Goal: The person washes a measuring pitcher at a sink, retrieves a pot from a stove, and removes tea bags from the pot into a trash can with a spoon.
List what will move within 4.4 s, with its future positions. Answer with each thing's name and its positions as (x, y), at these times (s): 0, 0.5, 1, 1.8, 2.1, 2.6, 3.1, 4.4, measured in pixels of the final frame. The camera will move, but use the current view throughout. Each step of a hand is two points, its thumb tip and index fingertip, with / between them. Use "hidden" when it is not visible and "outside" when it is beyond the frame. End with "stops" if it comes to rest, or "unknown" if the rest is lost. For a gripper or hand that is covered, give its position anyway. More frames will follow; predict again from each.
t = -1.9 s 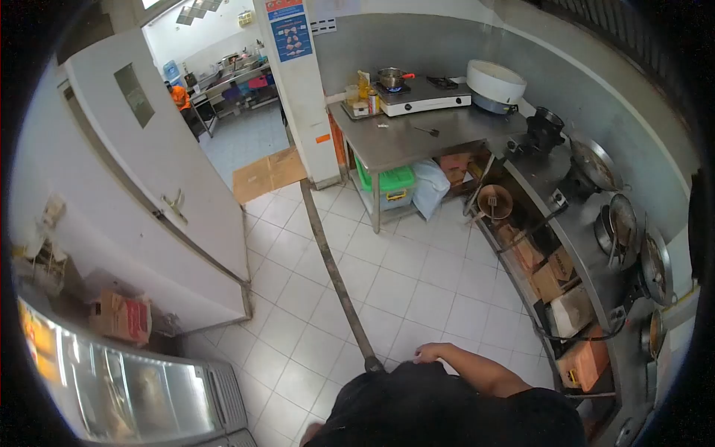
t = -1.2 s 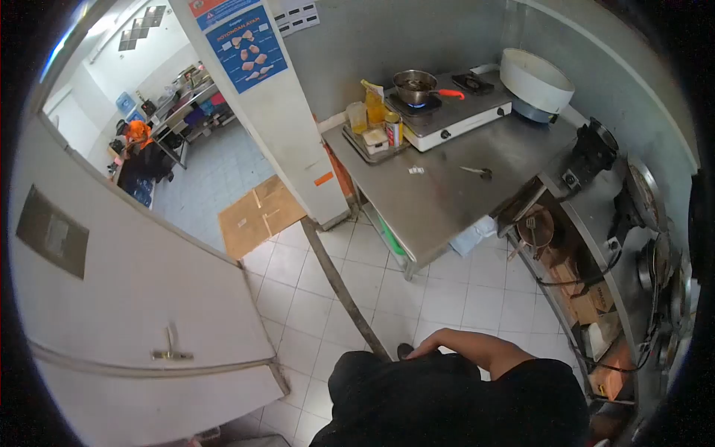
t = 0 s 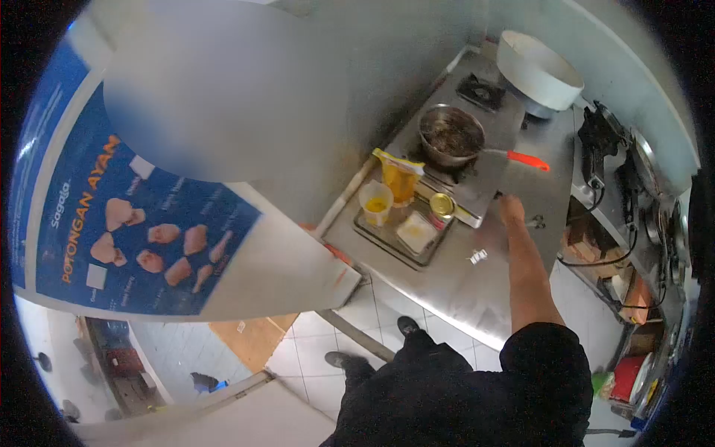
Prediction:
left hand: (329, 421)/(330, 420) (259, 409)/(263, 410) (177, 343)/(179, 342) (152, 328)/(156, 330) (116, 293)/(118, 295) (104, 273)/(106, 273) (103, 268)/(106, 268) (90, 202)/(92, 200)
right hand: (504, 203)/(505, 200) (430, 271)/(435, 272) (240, 308)/(246, 308) (127, 262)/(129, 261) (130, 235)/(133, 235) (116, 223)/(118, 223) (103, 235)/(106, 234) (101, 196)/(102, 194)

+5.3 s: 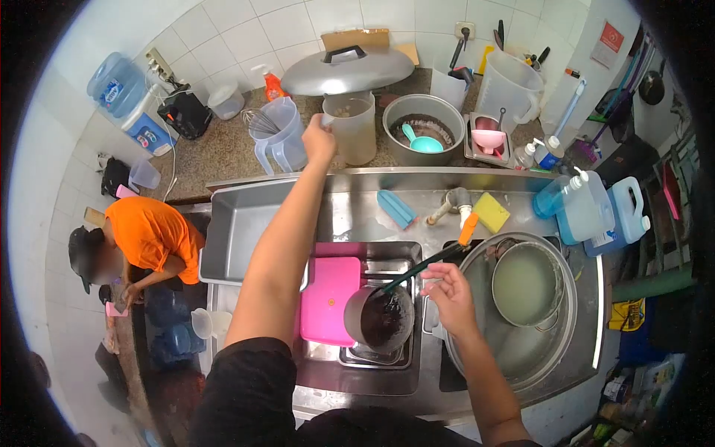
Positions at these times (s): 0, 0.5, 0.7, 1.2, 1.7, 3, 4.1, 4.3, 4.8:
clear bluish measuring pitcher: (278, 132) (278, 132) (278, 132) (278, 132) (278, 132) (275, 127) (177, 174) (214, 272) (293, 356)
frosted whitish pitcher: (352, 129) (345, 134) (342, 134) (345, 114) (346, 121) stops
wire whisk: (260, 122) (260, 122) (260, 122) (260, 122) (260, 122) (260, 122) (300, 34) (303, 103) (277, 132)
left hand: (327, 125)/(323, 115) (322, 112)/(320, 114) (328, 104)/(315, 107) (339, 81)/(311, 82) (339, 103)/(317, 100) (268, 132)/(254, 136) (196, 210)/(165, 216) (227, 321)/(195, 312) (283, 366)/(271, 363)
right hand: (429, 286)/(431, 269) (419, 293)/(419, 283) (423, 289)/(423, 280) (405, 223)/(406, 212) (369, 53)/(366, 59) (268, 139)/(274, 124) (239, 69)/(287, 40) (270, 122)/(304, 103) (381, 290)/(394, 285)

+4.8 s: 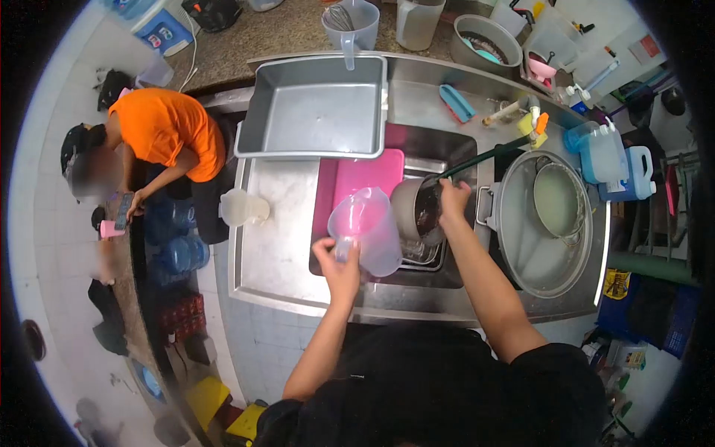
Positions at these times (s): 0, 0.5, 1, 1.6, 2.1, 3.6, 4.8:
clear bluish measuring pitcher: (365, 230) (375, 231) (382, 234) (372, 210) (358, 239) (448, 192) (405, 202)
yellow and green sponge: (537, 137) (537, 137) (537, 137) (537, 137) (535, 129) (462, 197) (461, 203)
left hand: (354, 243)/(335, 241) (384, 227)/(363, 214) (395, 236)/(389, 219) (416, 216)/(417, 200) (403, 241)/(400, 206) (440, 198)/(441, 203) (395, 211)/(399, 212)
right hand: (441, 174)/(451, 173) (435, 173)/(437, 178) (427, 170)/(420, 182) (433, 190)/(428, 199) (546, 137)/(546, 128) (479, 208)/(483, 192) (454, 212)/(459, 196)

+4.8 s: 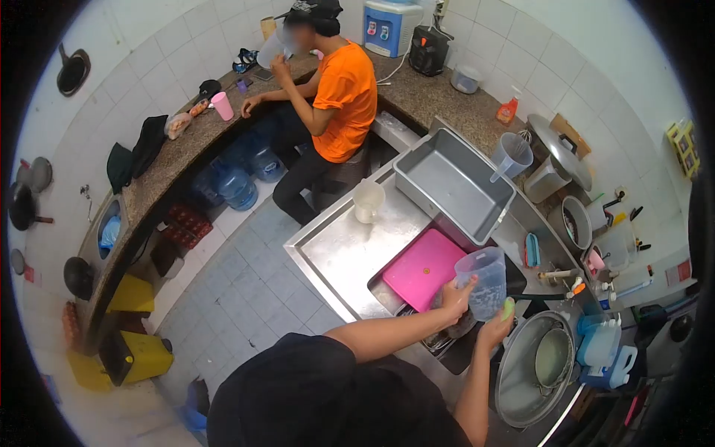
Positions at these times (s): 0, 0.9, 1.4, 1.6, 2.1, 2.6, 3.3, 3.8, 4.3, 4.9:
clear bluish measuring pitcher: (483, 282) (471, 308) (470, 316) (465, 310) (472, 319) (461, 317) (484, 299) (488, 273) (475, 323) (468, 315)
yellow and green sponge: (508, 307) hidden hidden (461, 300) (462, 308) (455, 308) (514, 294) (500, 312) hidden hidden
left hand: (478, 281)/(474, 286) (451, 332)/(452, 328) (455, 334)/(456, 329) (445, 337)/(446, 332) (457, 344)/(454, 331) (443, 341)/(441, 333) (466, 274)/(463, 283) (477, 282)/(466, 290) (466, 340)/(472, 330) (446, 333)/(456, 330)
right hand: (505, 308)/(511, 301) (454, 305)/(450, 303) (468, 306)/(465, 300) (470, 299)/(464, 294) (462, 322)/(468, 309) (461, 303)/(455, 299) (499, 296)/(489, 285) (503, 308)/(498, 302) (457, 310)/(456, 304) (477, 301)/(469, 295)

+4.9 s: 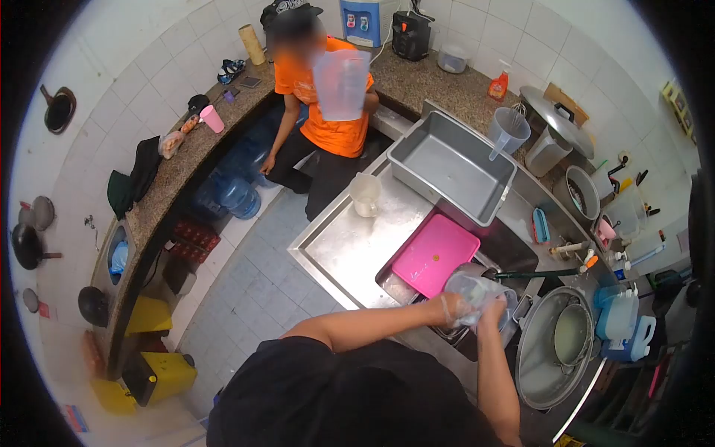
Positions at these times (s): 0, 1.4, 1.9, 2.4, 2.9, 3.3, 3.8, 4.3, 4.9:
clear bluish measuring pitcher: (480, 299) (481, 300) (493, 279) (490, 294) (490, 298) (466, 268) (452, 276) (481, 248) (469, 257)
yellow and green sponge: hidden hidden (473, 279) (497, 283) (507, 263) (515, 247) (527, 217) stops
left hand: (459, 321)/(469, 316) (466, 314)/(472, 306) (477, 302)/(479, 289) (488, 312)/(485, 304) (474, 314)/(472, 308) (464, 287)/(455, 276) (455, 270)/(449, 278) (492, 261)/(482, 267) (486, 290)/(467, 288)
right hand: (489, 284)/(480, 278) (479, 302)/(478, 295) (485, 291)/(487, 282) (495, 299)/(498, 292) (455, 305)/(461, 284) (530, 249)/(524, 241) (508, 263)/(503, 264) (516, 257)/(510, 257) (510, 256)/(504, 257)

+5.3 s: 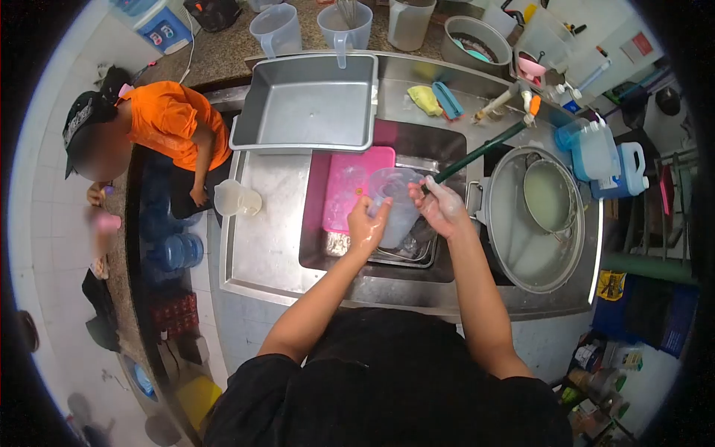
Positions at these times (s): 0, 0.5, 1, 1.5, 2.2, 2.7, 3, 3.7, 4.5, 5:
clear bluish measuring pitcher: (393, 206) (375, 226) (373, 201) (375, 213) (371, 210) (352, 214) (345, 214) (387, 190) (388, 216) (394, 204)
left hand: (385, 199)/(377, 210) (331, 219)/(347, 227) (322, 210)/(338, 223) (359, 211)/(354, 226) (398, 225)/(378, 221) (391, 201)/(388, 201) (390, 204)/(381, 196) (370, 194)/(375, 200) (396, 242)/(379, 235) (417, 225)/(397, 220)
right hand: (430, 179)/(422, 184) (432, 196)/(423, 202) (426, 196)/(422, 195) (442, 186)/(440, 181) (422, 173)/(418, 177) (413, 173)/(413, 177) (418, 173)/(415, 179) (428, 181)/(418, 187) (422, 199)/(427, 195) (436, 166)/(438, 164)

